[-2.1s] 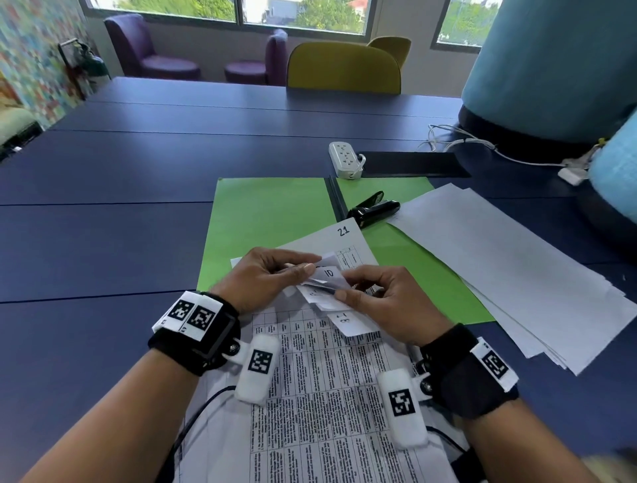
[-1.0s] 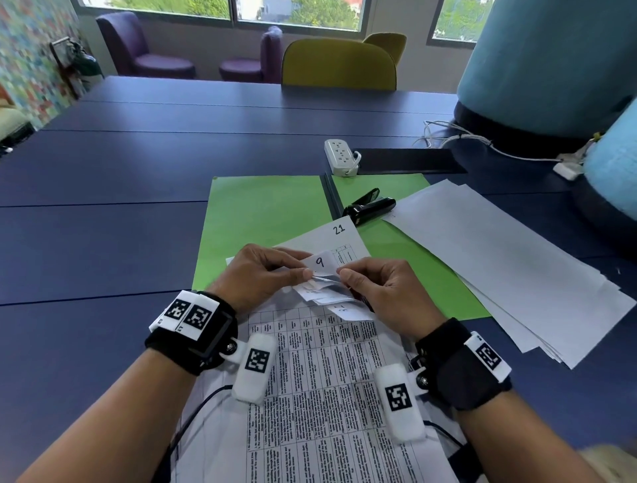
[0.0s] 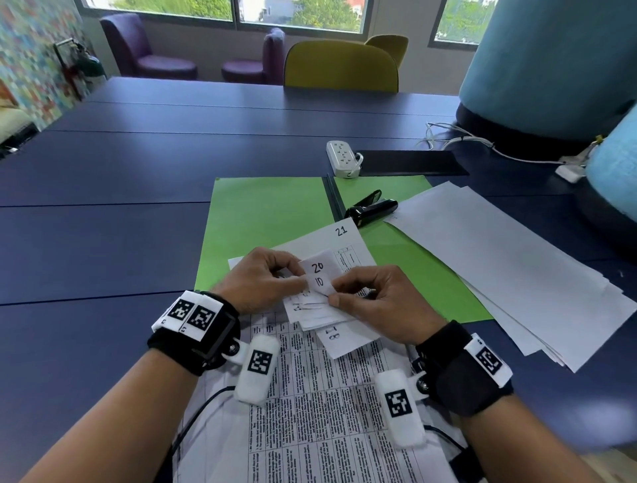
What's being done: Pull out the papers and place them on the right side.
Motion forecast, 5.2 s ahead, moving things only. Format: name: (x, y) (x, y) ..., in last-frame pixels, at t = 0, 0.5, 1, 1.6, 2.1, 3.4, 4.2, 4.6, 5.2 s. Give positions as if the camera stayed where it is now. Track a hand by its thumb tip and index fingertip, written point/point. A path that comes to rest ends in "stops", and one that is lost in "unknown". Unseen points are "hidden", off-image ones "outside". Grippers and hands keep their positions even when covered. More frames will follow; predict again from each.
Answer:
left hand: (311, 285)/(308, 284) (307, 289)/(307, 281) (309, 289)/(306, 281) (309, 289)/(302, 271) (306, 290)/(301, 282) (305, 287)/(300, 280) (306, 286)/(300, 281) (305, 285)/(301, 282) (309, 280)/(306, 282)
right hand: (328, 298)/(327, 291) (336, 286)/(335, 271) (336, 287)/(333, 287) (337, 286)/(337, 261) (335, 289)/(333, 265) (336, 287)/(337, 260) (335, 287)/(338, 261) (333, 269)/(330, 255) (334, 248)/(342, 267)

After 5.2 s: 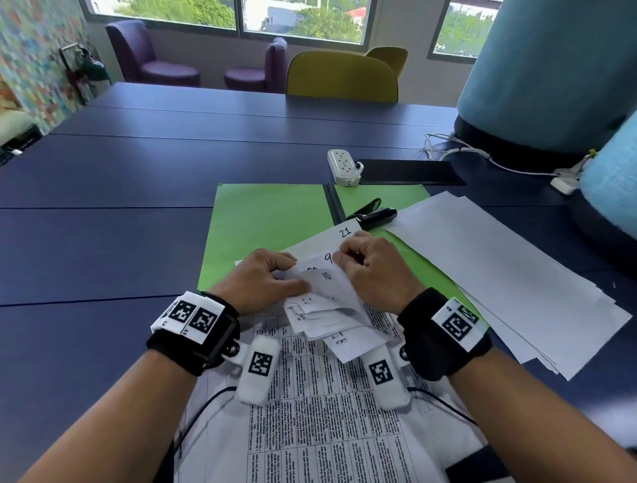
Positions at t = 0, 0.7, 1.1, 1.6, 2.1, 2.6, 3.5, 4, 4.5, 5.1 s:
printed sheet numbered 9: (324, 261) (372, 296) (406, 287) (441, 175) (496, 252) (508, 274) (508, 274) (508, 274) (508, 274) hidden
printed sheet numbered 10: (329, 282) (320, 281) (323, 279) (331, 281) (333, 279) (332, 283) (340, 282) (374, 304) (539, 185) (496, 251)
left hand: (310, 286)/(306, 288) (299, 285)/(294, 284) (301, 284)/(296, 285) (300, 285)/(297, 287) (297, 285)/(284, 266) (301, 287)/(312, 271) (288, 289)/(281, 293) (299, 286)/(280, 293) (312, 272)/(294, 299) (309, 271)/(283, 298)
right hand: (335, 255)/(342, 273) (376, 268)/(386, 285) (428, 241)/(449, 262) (497, 185)/(491, 186) (422, 262)/(450, 274) (336, 289)/(342, 282) (359, 243)/(361, 261) (380, 292)/(397, 307) (570, 74)/(571, 94) (449, 262)/(444, 258)

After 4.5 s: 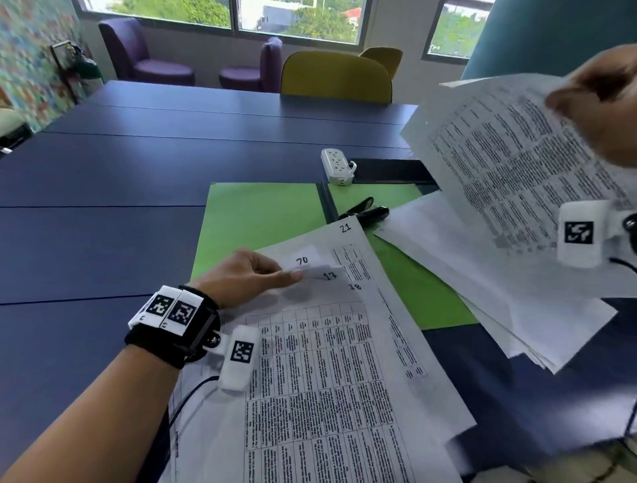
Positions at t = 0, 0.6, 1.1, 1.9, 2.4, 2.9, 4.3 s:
stack of numbered printed papers: (311, 370) (311, 369) (311, 371) (303, 370) (299, 372) stops
printed sheet numbered 10: (523, 184) (484, 249) (488, 273) stops
left hand: (303, 270)/(285, 297) (300, 269)/(275, 296) (301, 268)/(262, 288) (301, 264)/(271, 287) (297, 262)/(263, 284) (297, 270)/(288, 292) (298, 270)/(289, 291)
right hand: (553, 76)/(554, 95) (440, 261)/(435, 256) (384, 224)/(387, 237) (326, 291)/(326, 300) (339, 293)/(347, 263) (340, 297)/(345, 264) (341, 297)/(346, 282)

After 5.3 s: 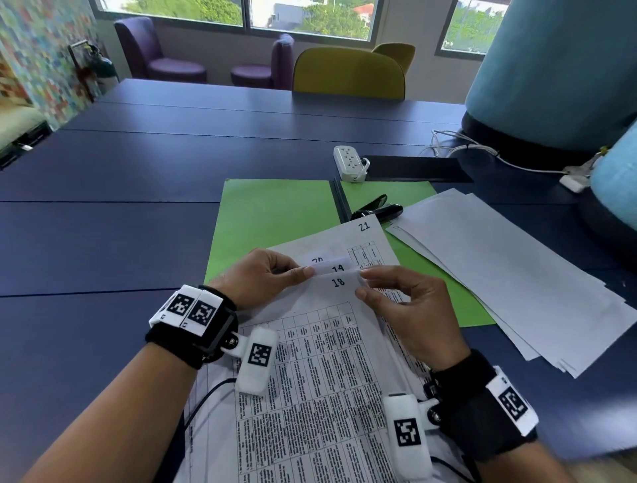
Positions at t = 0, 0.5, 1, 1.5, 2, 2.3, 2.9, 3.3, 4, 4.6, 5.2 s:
left hand: (312, 266)/(304, 285) (315, 269)/(308, 285) (313, 286)/(309, 280) (315, 272)/(308, 284) (319, 273)/(308, 285) (316, 282)/(309, 283) (316, 271)/(311, 282) (314, 283)/(310, 282) (310, 258)/(306, 285) (315, 282)/(309, 282) (314, 265)/(310, 283)
right hand: (357, 294)/(362, 275) (346, 312)/(349, 300) (364, 290)/(369, 268) (345, 311)/(346, 309) (350, 302)/(348, 293) (348, 300)/(345, 290) (342, 307)/(340, 301) (341, 308)/(340, 294) (338, 304)/(344, 261) (339, 301)/(335, 286) (335, 304)/(332, 288)

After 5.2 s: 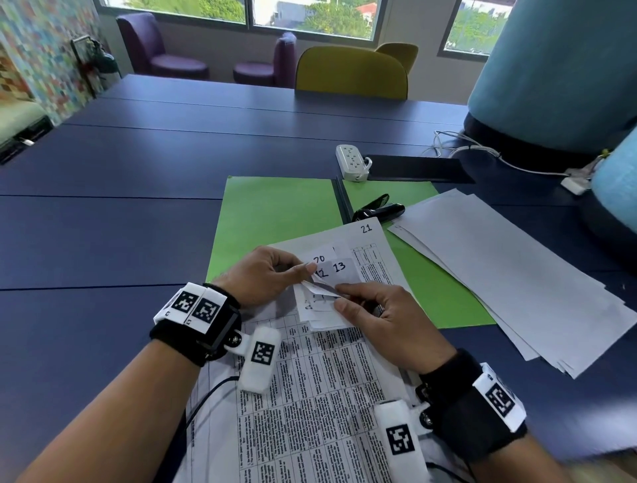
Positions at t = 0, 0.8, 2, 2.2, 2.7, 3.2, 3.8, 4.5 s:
left hand: (316, 262)/(312, 280) (317, 283)/(313, 279) (316, 277)/(312, 280) (314, 278)/(312, 280) (315, 279)/(312, 280) (317, 263)/(307, 285) (317, 258)/(315, 280) (310, 254)/(310, 285)
right hand: (336, 301)/(334, 285) (335, 299)/(335, 281) (332, 294)/(333, 271) (333, 293)/(333, 267) (332, 293)/(333, 269) (329, 295)/(324, 287) (328, 297)/(323, 291) (354, 262)/(350, 251)

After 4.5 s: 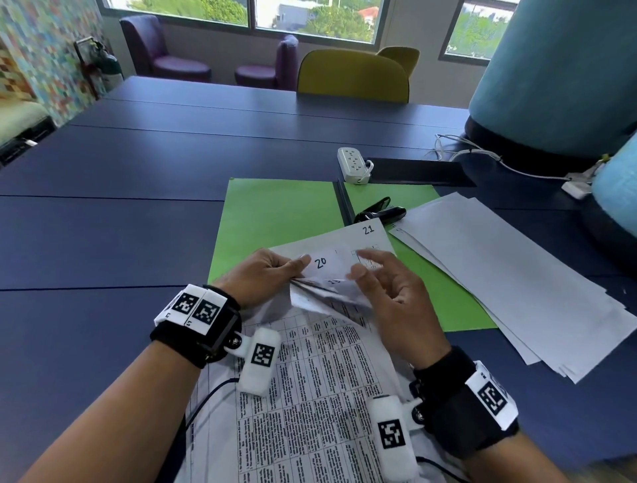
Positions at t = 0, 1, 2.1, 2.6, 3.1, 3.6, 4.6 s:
left hand: (312, 256)/(312, 288) (315, 279)/(314, 249) (319, 284)/(323, 250) (319, 283)/(323, 245) (308, 262)/(321, 238) (305, 263)/(321, 236) (317, 282)/(315, 279)
right hand: (357, 265)/(352, 254) (338, 292)/(362, 258) (338, 289)/(356, 255) (332, 284)/(349, 246) (359, 262)/(351, 246) (355, 257)/(352, 246) (338, 276)/(355, 285)

